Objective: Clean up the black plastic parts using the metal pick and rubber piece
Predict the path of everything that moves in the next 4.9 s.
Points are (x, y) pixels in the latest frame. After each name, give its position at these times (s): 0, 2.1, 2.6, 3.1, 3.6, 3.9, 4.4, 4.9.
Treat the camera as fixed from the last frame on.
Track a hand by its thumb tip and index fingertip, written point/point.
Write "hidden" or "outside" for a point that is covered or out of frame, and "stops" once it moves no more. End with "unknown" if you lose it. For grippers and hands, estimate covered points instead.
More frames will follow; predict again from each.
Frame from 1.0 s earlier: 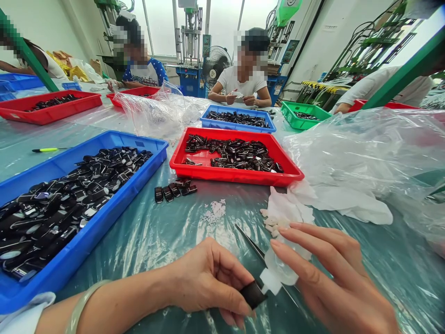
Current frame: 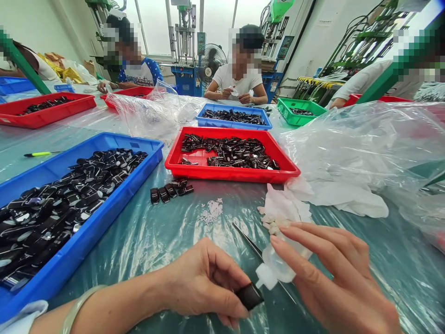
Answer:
translucent squeeze bottle: (280, 262) (361, 253) stops
black plastic part: (250, 297) (237, 273) (234, 273) (234, 272) (233, 271) (235, 270) (237, 278) (237, 279)
left hand: (252, 320)/(257, 303) (246, 289)/(243, 281) (242, 286)/(244, 276) (243, 284)/(245, 275) (248, 284)/(244, 275) (241, 276)/(247, 281) (250, 258)/(247, 280) (250, 265)/(247, 282)
right hand: (300, 250)/(272, 244) (316, 255)/(310, 250) (276, 231)/(268, 233) (253, 272)/(236, 268) (250, 276)/(234, 272) (252, 277)/(237, 278) (253, 277)/(239, 281) (248, 277)/(236, 281)

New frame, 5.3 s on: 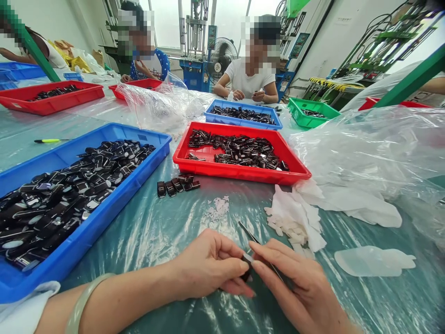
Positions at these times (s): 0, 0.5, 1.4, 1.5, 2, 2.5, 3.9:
black plastic part: (245, 268) (246, 273) (249, 271) (248, 268) (235, 246) (238, 256) (241, 266)
left hand: (262, 265)/(252, 275) (258, 258)/(253, 274) (252, 254)/(256, 295) (258, 262)/(252, 289) (247, 241)/(247, 257) (261, 275)/(245, 272) (258, 284)/(241, 287)
right hand: (261, 260)/(246, 251) (243, 291)/(244, 253) (245, 297)/(245, 249) (242, 288)/(243, 244) (243, 273)/(249, 234) (260, 247)/(248, 230) (255, 258)/(254, 273)

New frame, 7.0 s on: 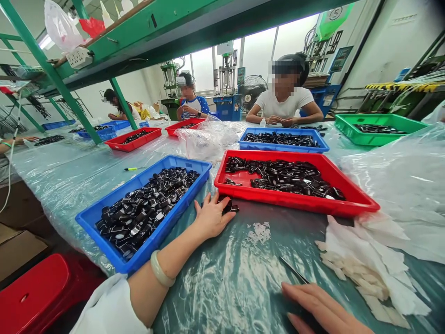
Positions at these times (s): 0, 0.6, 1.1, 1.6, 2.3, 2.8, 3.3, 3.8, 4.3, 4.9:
translucent squeeze bottle: outside outside outside outside outside outside (375, 292) (334, 291) (332, 296) (337, 301)
black plastic part: hidden (243, 228) (265, 242) (291, 282) (290, 289) (290, 291) (302, 316) (302, 316) (303, 319) (304, 320)
left hand: (233, 213)/(231, 198) (237, 230)/(246, 225) (270, 246)/(271, 248) (294, 269)/(300, 295) (306, 288)/(300, 301) (310, 303)/(300, 308) outside (314, 333)/outside outside (315, 333)/outside

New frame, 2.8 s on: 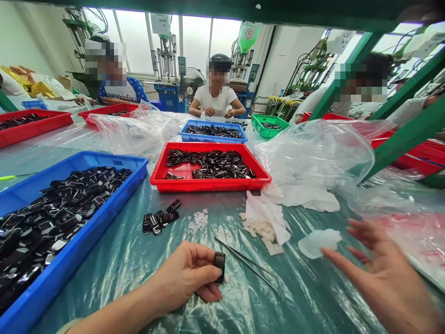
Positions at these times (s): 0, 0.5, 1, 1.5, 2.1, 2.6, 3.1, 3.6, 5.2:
translucent squeeze bottle: (318, 243) (266, 243) (245, 255) (244, 259) (247, 262) (249, 265) stops
black plastic part: (219, 267) (226, 286) (225, 287) (226, 289) (227, 289) (229, 292) stops
left hand: (232, 271)/(227, 276) (234, 300)/(233, 304) (232, 299)/(233, 305) (233, 300)/(232, 310) (232, 297)/(233, 307) (231, 302)/(230, 308) (230, 305)/(231, 311) (230, 307)/(227, 316) (234, 307)/(237, 312)
right hand: (322, 238)/(350, 214) (270, 242)/(254, 225) (258, 244)/(236, 237) (259, 246)/(235, 242) (264, 248)/(237, 247) (263, 254)/(238, 252) (261, 262)/(239, 254) (260, 268)/(239, 256) (266, 253)/(241, 253)

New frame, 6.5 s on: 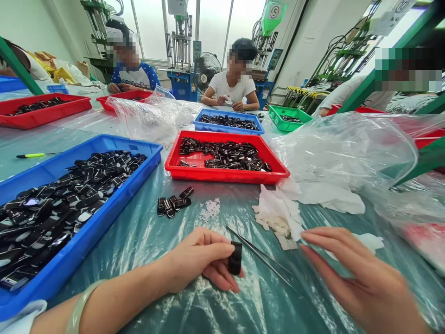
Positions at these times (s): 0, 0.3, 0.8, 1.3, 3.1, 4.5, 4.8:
black plastic part: (235, 258) (234, 256) (235, 259) (238, 271) (234, 273) stops
small whitish rubber piece: hidden hidden hidden (249, 264) hidden (241, 270) (242, 270)
left hand: (242, 248)/(240, 269) (234, 231)/(240, 266) (244, 259)/(242, 270) (245, 286)/(250, 284) (244, 282)/(248, 289) (236, 281)/(227, 285) (237, 284)/(222, 284)

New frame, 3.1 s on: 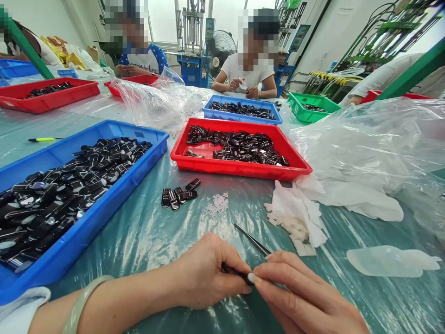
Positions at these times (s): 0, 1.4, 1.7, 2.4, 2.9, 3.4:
left hand: (253, 290)/(257, 296) (244, 286)/(234, 290) (245, 291)/(228, 289) (247, 289)/(235, 294) (245, 290)/(250, 298) (245, 289)/(250, 300)

